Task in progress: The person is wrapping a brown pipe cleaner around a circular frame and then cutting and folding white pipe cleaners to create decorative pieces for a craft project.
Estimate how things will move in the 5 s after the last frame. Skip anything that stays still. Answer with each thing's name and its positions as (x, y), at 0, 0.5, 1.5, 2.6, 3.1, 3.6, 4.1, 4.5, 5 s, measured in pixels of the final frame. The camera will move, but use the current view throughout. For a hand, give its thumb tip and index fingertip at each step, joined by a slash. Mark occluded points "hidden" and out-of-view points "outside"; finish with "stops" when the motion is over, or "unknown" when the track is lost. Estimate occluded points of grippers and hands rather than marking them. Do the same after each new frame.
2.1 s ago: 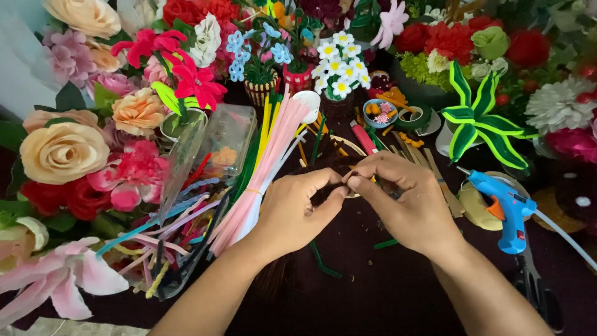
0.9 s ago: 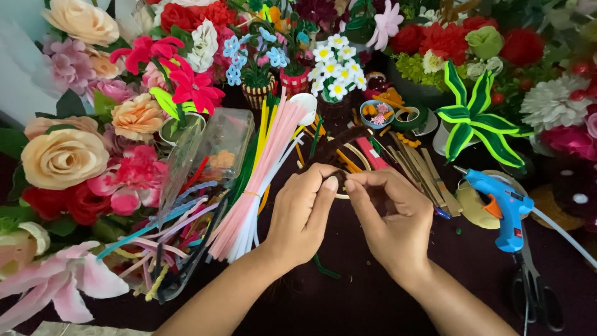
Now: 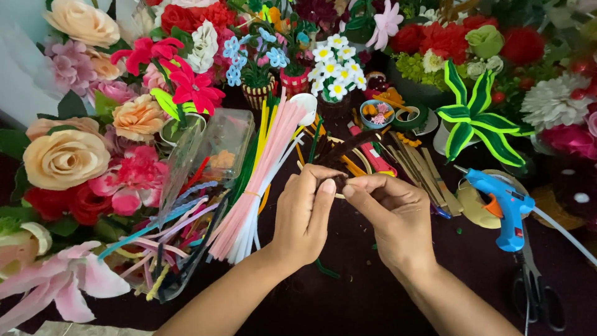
brown pipe-cleaner-wrapped headband frame: (333, 157) (333, 158) (337, 176) (341, 174) (337, 166) (321, 163) (339, 166) (338, 177) (340, 260)
left hand: (328, 181)/(342, 177) (330, 180)/(338, 185) (316, 174)/(318, 183) (328, 184)/(339, 166) (341, 193)/(340, 179) (344, 197)/(342, 192) (343, 193)/(334, 184) (345, 196)/(339, 174) (302, 165)/(298, 156)
right hand: (340, 189)/(345, 183) (332, 192)/(340, 185) (340, 199)/(351, 183) (347, 191)/(376, 172) (363, 186)/(392, 164) (360, 188)/(390, 170) (381, 173)/(395, 153) (384, 175)/(406, 155) (498, 129)/(493, 134)

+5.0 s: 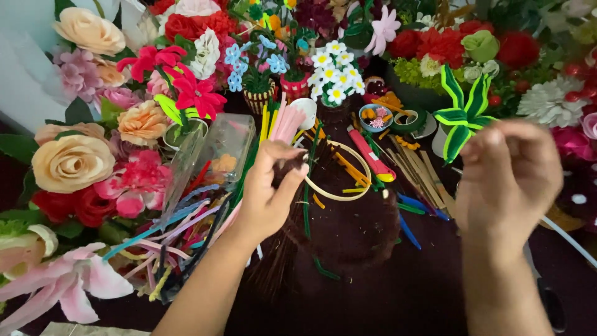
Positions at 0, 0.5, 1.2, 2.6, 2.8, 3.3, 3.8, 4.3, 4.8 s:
brown pipe-cleaner-wrapped headband frame: (340, 259) (341, 295) (343, 300) (334, 269) (336, 273) (337, 276) (338, 280) (338, 285) (333, 291)
blue-handled cutting pliers: (407, 214) (407, 214) (407, 214) (407, 214) (407, 214) (407, 214) (389, 189) (329, 180) (326, 176)
left hand: (302, 167)/(298, 159) (324, 169)/(325, 167) (332, 174)/(331, 163) (310, 160)/(313, 155) (314, 162)/(315, 157) (313, 164)/(317, 159) (316, 169)/(319, 163) (320, 177)/(324, 169) (321, 185)/(324, 175)
right hand: (492, 130)/(487, 136) (334, 158)/(335, 151) (334, 163)/(334, 166) (350, 154)/(359, 149) (369, 154)/(373, 151) (392, 238)/(407, 197) (397, 198)/(404, 186) (351, 183)/(348, 156) (358, 179)/(345, 155)

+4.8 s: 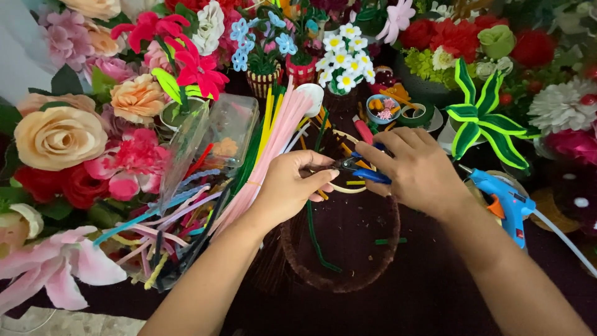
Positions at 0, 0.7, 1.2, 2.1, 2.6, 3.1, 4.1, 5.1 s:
brown pipe-cleaner-wrapped headband frame: (340, 286) (335, 289) (333, 271) (331, 228) (356, 200) (346, 143) (362, 152) (365, 154)
blue-handled cutting pliers: (364, 168) (356, 170) (359, 176) (352, 211) stops
left hand: (331, 176)/(334, 166) (325, 178)/(331, 168) (313, 155)/(317, 144) (317, 144)/(312, 128) (334, 166)/(352, 150) (352, 178)/(335, 147) (353, 165)/(338, 202) (349, 167)/(336, 201)
right hand: (369, 171)/(358, 146) (364, 168)/(359, 154) (348, 192)/(356, 157) (393, 159)/(378, 155) (409, 144)/(397, 134) (360, 162)/(351, 154) (353, 176)/(350, 168) (351, 180)/(352, 174)

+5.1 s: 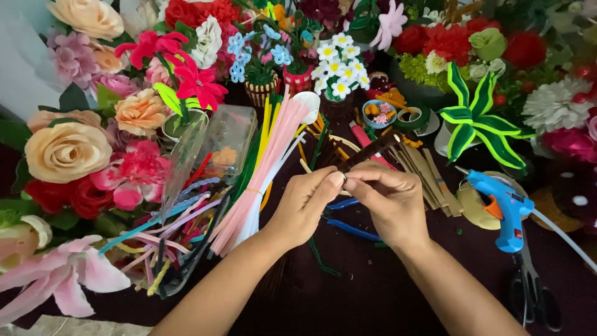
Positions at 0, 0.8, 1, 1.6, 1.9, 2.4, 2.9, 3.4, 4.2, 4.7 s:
brown pipe-cleaner-wrapped headband frame: (354, 159) (356, 161) (356, 161) (355, 164) (346, 161) (343, 159) (326, 139) (335, 146) (325, 132) (325, 152)
left hand: (339, 172)/(328, 206) (338, 170)/(330, 204) (340, 172)/(333, 206) (337, 171)/(331, 205) (338, 172)/(334, 206) (336, 169)/(335, 204) (341, 182)/(336, 201) (318, 168)/(333, 191) (326, 162)/(331, 187) (316, 152)/(325, 181)
right hand: (343, 185)/(343, 179) (343, 185)/(341, 183) (343, 187)/(343, 184) (344, 186)/(343, 185) (346, 184)/(344, 186) (344, 184)/(343, 184) (346, 185)/(345, 185) (345, 171)/(336, 164) (374, 159)/(371, 164) (354, 165)/(359, 151)

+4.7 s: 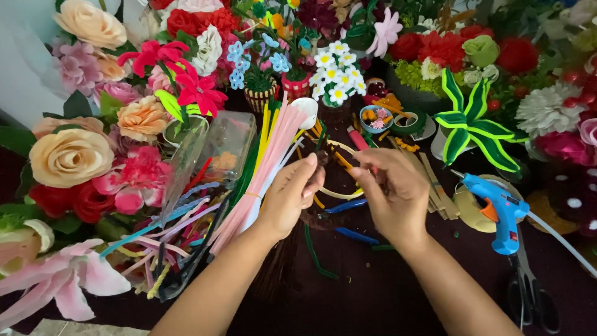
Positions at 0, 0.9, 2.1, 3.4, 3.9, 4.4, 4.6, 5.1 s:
brown pipe-cleaner-wrapped headband frame: (322, 157) (334, 203) (331, 197) (334, 206) (330, 204) (331, 205) (329, 205) (306, 173)
left hand: (314, 157)/(323, 185) (329, 166)/(332, 195) (325, 168)/(330, 174) (322, 165)/(327, 181) (314, 166)/(320, 176) (323, 167)/(325, 165) (319, 166)/(326, 170) (317, 164)/(321, 173)
right hand: (351, 169)/(355, 155) (348, 169)/(342, 173) (332, 181)/(339, 163) (345, 175)/(333, 157) (341, 180)/(329, 161) (346, 178)/(336, 159) (342, 179)/(333, 159) (347, 175)/(349, 163)

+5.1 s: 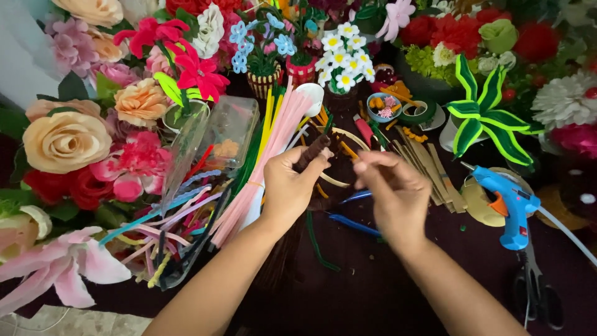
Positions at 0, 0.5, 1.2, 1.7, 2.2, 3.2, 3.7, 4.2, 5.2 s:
brown pipe-cleaner-wrapped headband frame: (312, 163) (323, 165) (352, 163) (341, 145) (335, 136) (349, 104) (344, 104) (321, 83) (350, 90)
left hand: (323, 155)/(328, 164) (336, 160)/(338, 161) (348, 173)/(349, 185) (347, 163)/(338, 185) (345, 166)/(332, 187) (305, 139)/(323, 135) (299, 138)/(313, 138) (270, 122)/(286, 121) (293, 131)/(320, 129)
right hand: (355, 167)/(358, 154) (366, 148)/(360, 144) (373, 149)/(370, 159) (379, 148)/(368, 147) (377, 151)/(365, 147) (398, 127)/(401, 123) (320, 192)/(337, 187) (467, 224)/(465, 187) (393, 127)/(374, 137)

